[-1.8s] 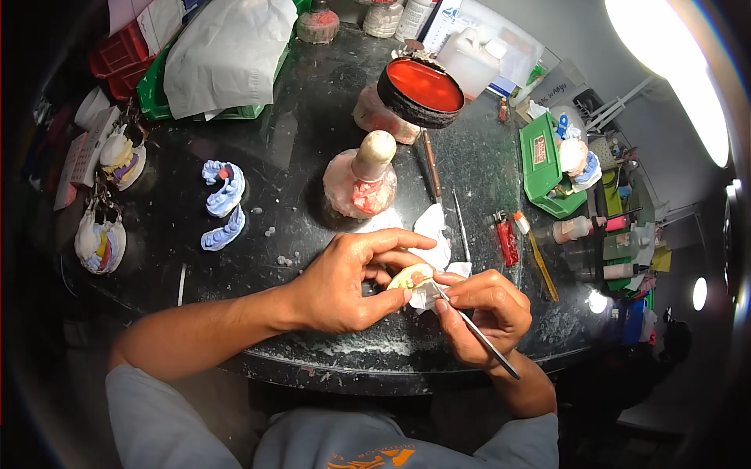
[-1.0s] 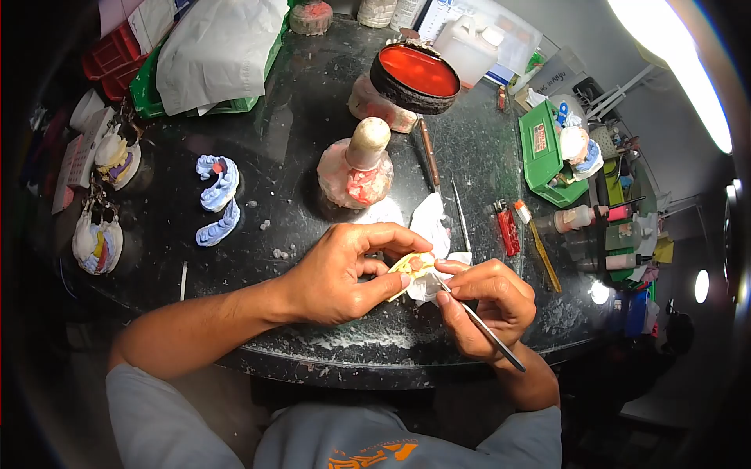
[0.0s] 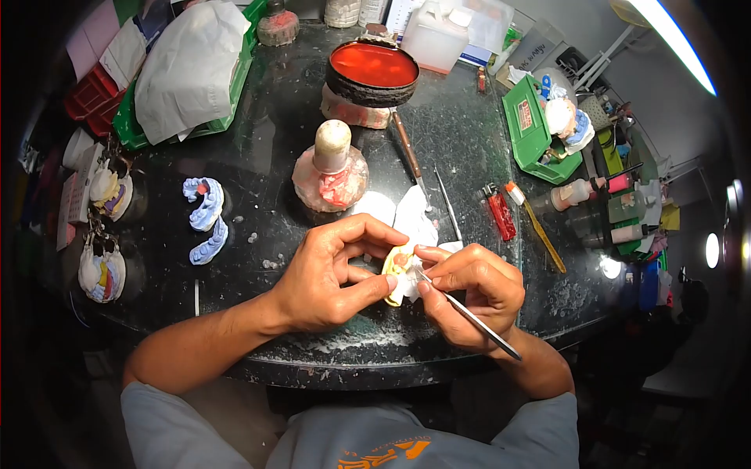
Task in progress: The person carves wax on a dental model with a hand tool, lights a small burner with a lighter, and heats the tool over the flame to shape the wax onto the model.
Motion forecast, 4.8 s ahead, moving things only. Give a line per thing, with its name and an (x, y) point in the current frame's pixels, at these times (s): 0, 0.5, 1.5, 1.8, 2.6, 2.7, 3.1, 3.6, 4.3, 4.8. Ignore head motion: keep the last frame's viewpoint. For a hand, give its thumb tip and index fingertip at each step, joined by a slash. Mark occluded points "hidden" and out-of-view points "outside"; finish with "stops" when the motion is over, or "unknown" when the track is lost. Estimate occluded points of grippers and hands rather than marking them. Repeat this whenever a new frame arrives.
yellow dental model: (397, 271) (405, 269) (407, 277) (404, 284) (401, 284) stops
flat metal carving knife: (471, 318) (472, 325) (477, 329) (485, 318) (482, 317) (481, 317) (480, 317) (475, 324) (472, 330) (462, 331)
left hand: (394, 288)/(404, 243) (404, 287)/(408, 244) (398, 294)/(407, 250) (398, 291)/(412, 249) stops
right hand: (425, 281)/(439, 285) (429, 294)/(441, 296) (433, 297)/(446, 302) (434, 296)/(450, 300) (430, 292)/(444, 294) (430, 293)/(444, 296) (429, 293)/(443, 296) (429, 296)/(439, 299) (428, 299)/(435, 299) (424, 304)/(434, 302)

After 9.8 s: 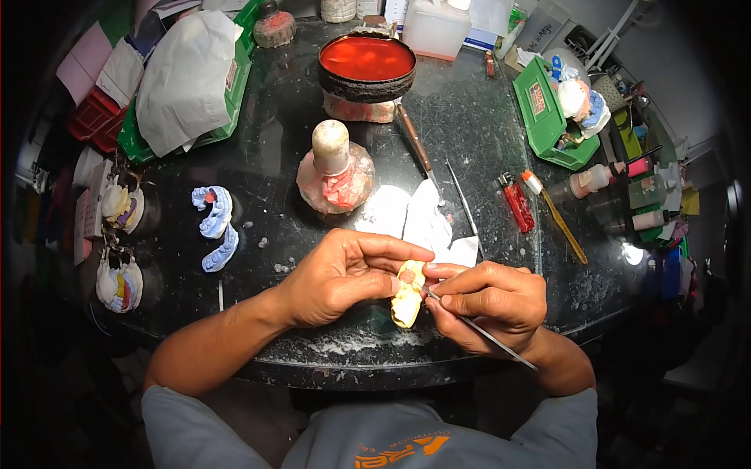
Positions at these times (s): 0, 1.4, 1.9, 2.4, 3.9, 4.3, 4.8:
yellow dental model: (408, 294) (408, 294) (417, 293) (416, 292) (387, 296) (250, 213) (284, 188)
flat metal carving knife: (481, 331) (481, 333) (550, 244) (498, 211) (504, 222) stops
left hand: (398, 283)/(429, 255) (396, 284)/(428, 256) (410, 301)/(429, 257) (411, 297)/(430, 256) (385, 285)/(425, 280) (296, 197)/(302, 197) (342, 217)/(318, 149)
right hand: (434, 303)/(447, 300) (435, 303)/(450, 303) (528, 201)/(522, 216) (499, 224)/(523, 243) (534, 203)/(539, 204) (522, 203)/(526, 202) (379, 200)/(398, 155)

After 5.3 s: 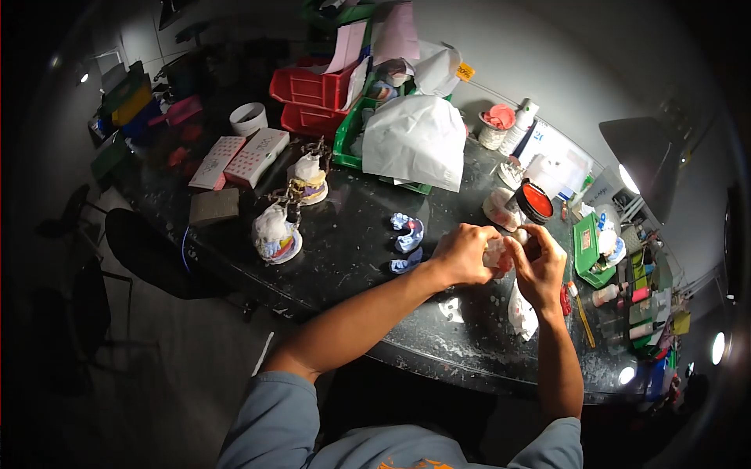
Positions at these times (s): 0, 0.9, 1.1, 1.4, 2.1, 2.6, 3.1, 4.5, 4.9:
yellow dental model: hidden hidden hidden (484, 261) (493, 248) hidden hidden (471, 230) (477, 233)
thin metal wax tool: (533, 299) (533, 299) (533, 299) (533, 299) (533, 299) (533, 299) (533, 299) (567, 289) (554, 286)
whitish burner cap: (520, 236) (569, 265) stops
red lighter: (564, 300) (565, 295) (565, 294) (565, 293) (543, 274) (540, 271) (568, 292) hidden hidden
left hand: (503, 266)/(499, 239) (499, 278)/(498, 233) (496, 280)/(490, 239) (505, 285)/(502, 248) (499, 254)/(499, 234) (493, 247)/(494, 236) (483, 232)/(485, 235) (472, 246)/(482, 223) (479, 248)/(487, 228)
right hand: (511, 239)/(522, 230) (564, 267)/(572, 257) (569, 275)/(579, 267) (561, 293)/(567, 293) (538, 275)/(542, 256) (534, 270)/(544, 257) (565, 293)/(570, 283) (559, 277)/(565, 272) (551, 278)/(556, 271)

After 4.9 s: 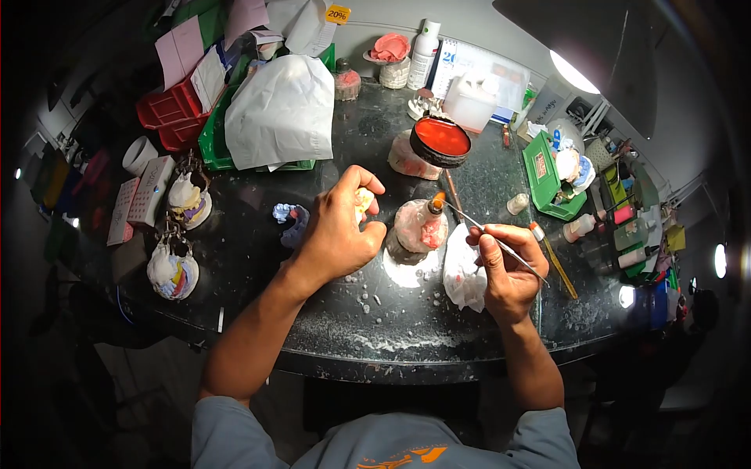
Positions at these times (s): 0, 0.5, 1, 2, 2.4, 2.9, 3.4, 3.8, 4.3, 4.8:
yellow dental model: (363, 204) (364, 209) (367, 219) (367, 220) (379, 229) (423, 280) (429, 285) stops
thin metal wax tool: (498, 243) (496, 245) (520, 257) (518, 245) (500, 260) (488, 320) (492, 329) stops
left hand: (371, 222)/(376, 193) (376, 227)/(383, 197) (379, 232)/(380, 218) (373, 238)/(385, 206) (394, 263)/(399, 213) (432, 318)/(441, 262) (441, 318)/(432, 266) stops
right hand: (483, 241)/(489, 229) (480, 243)/(486, 229) (507, 243)/(506, 254) (504, 233)/(502, 227) (483, 254)/(495, 245) (466, 301)/(481, 299) (465, 303)/(481, 309) stops

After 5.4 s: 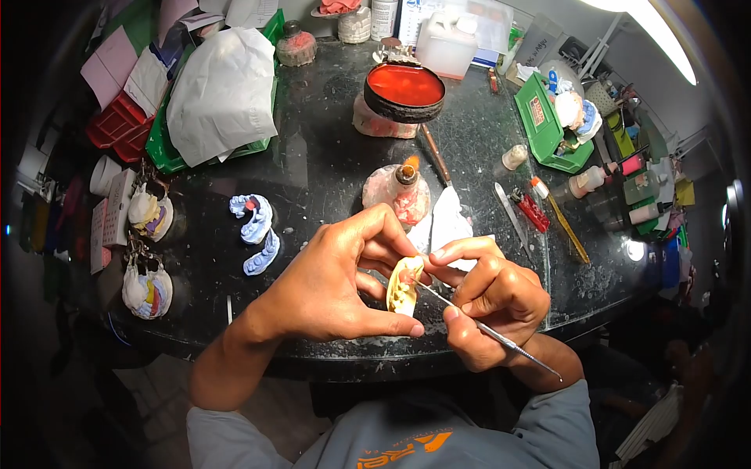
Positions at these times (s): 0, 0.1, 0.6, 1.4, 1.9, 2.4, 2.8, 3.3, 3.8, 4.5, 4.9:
yellow dental model: (405, 286) (404, 286) (408, 286) (407, 281) (408, 281) (409, 283) (392, 260) stops
thin metal wax tool: (488, 329) (488, 329) (491, 332) (485, 330) (487, 332) (486, 334) (475, 248) (478, 291) (468, 312) (467, 315) (473, 313)
left hand: (422, 326)/(408, 257) (423, 326)/(409, 257) (417, 330)/(416, 259) (411, 327)/(419, 252) (409, 329)/(418, 252) (406, 332)/(419, 255) (393, 304)/(400, 233) (398, 302)/(397, 226) (397, 307)/(398, 229) (398, 305)/(400, 229) (394, 302)/(407, 233)
right hand: (447, 305)/(473, 311) (447, 305)/(473, 311) (452, 308)/(478, 313) (452, 305)/(476, 310) (449, 305)/(478, 315) (450, 308)/(478, 316) (441, 239)/(461, 223) (451, 269)/(469, 270) (442, 290)/(463, 294) (438, 291)/(462, 298) (444, 290)/(469, 294)

